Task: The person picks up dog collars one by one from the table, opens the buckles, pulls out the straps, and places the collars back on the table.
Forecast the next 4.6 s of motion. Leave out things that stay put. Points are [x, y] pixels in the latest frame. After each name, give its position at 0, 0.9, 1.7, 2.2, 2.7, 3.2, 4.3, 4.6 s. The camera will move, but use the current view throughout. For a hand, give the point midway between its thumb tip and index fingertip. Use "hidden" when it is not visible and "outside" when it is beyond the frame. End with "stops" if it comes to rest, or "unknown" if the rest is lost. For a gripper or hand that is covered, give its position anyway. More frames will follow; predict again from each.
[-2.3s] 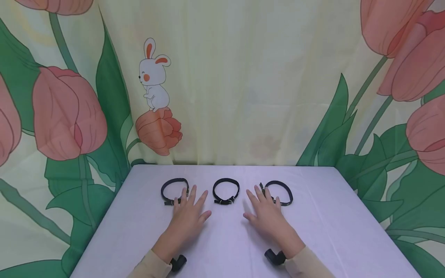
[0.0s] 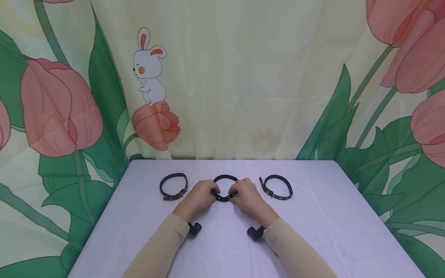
left hand: [219, 197] [221, 192] [222, 184] [224, 184] [223, 182] [224, 183] [229, 180] [228, 179]
right hand: [232, 198] [235, 193] [237, 185] [238, 185] [237, 182] [234, 179] stops

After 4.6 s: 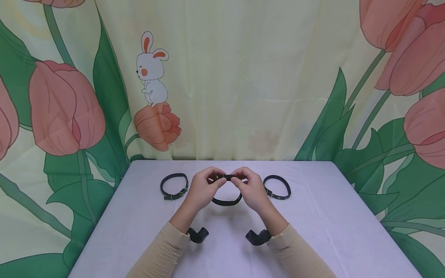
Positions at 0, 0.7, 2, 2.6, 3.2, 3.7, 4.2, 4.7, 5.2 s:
left hand: [228, 178] [227, 178] [227, 178] [232, 180] [232, 180] [231, 182] [231, 183] [233, 184] [232, 187]

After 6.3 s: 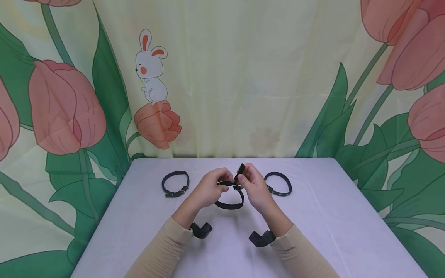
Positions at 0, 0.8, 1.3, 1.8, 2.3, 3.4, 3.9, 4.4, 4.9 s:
left hand: [233, 186] [232, 187] [232, 186] [234, 186] [234, 185] [225, 176] [221, 174] [220, 175] [217, 174]

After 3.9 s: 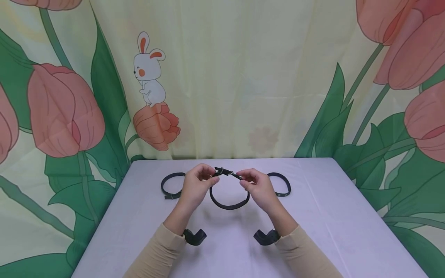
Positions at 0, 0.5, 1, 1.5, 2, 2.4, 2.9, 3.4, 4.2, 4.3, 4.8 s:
black buckled dog collar: [229, 192] [230, 192] [229, 193] [228, 204] [226, 203] [226, 204] [225, 203] stops
left hand: [219, 175] [218, 176] [216, 175] [210, 175] [203, 177] [198, 178] [190, 180] [184, 180] [178, 185] [178, 185] [176, 190]
right hand: [240, 178] [241, 178] [243, 177] [249, 176] [256, 176] [261, 175] [268, 173] [272, 175] [278, 180] [278, 181] [277, 187]

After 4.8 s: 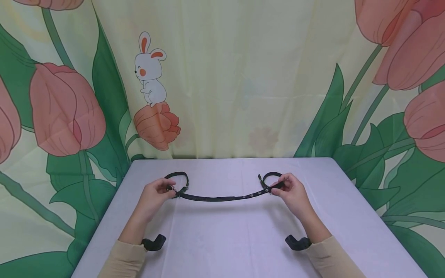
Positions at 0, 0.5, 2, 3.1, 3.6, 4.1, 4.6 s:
left hand: [177, 189] [176, 191] [176, 201] [194, 185] [219, 183] [239, 181] [251, 182]
right hand: [277, 187] [277, 191] [278, 199] [280, 188] [282, 186] [286, 185] [287, 186]

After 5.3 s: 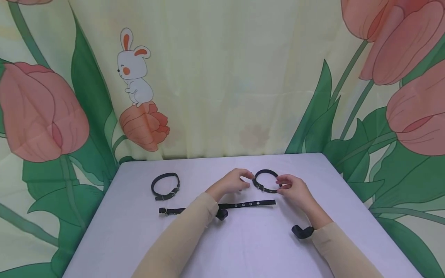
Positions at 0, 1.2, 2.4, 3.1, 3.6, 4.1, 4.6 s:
black buckled dog collar: [267, 181] [266, 181] [263, 179] [261, 180] [261, 181] [259, 183] [258, 184]
right hand: [280, 185] [275, 189] [271, 185] [271, 182] [273, 180] [271, 180] [267, 178]

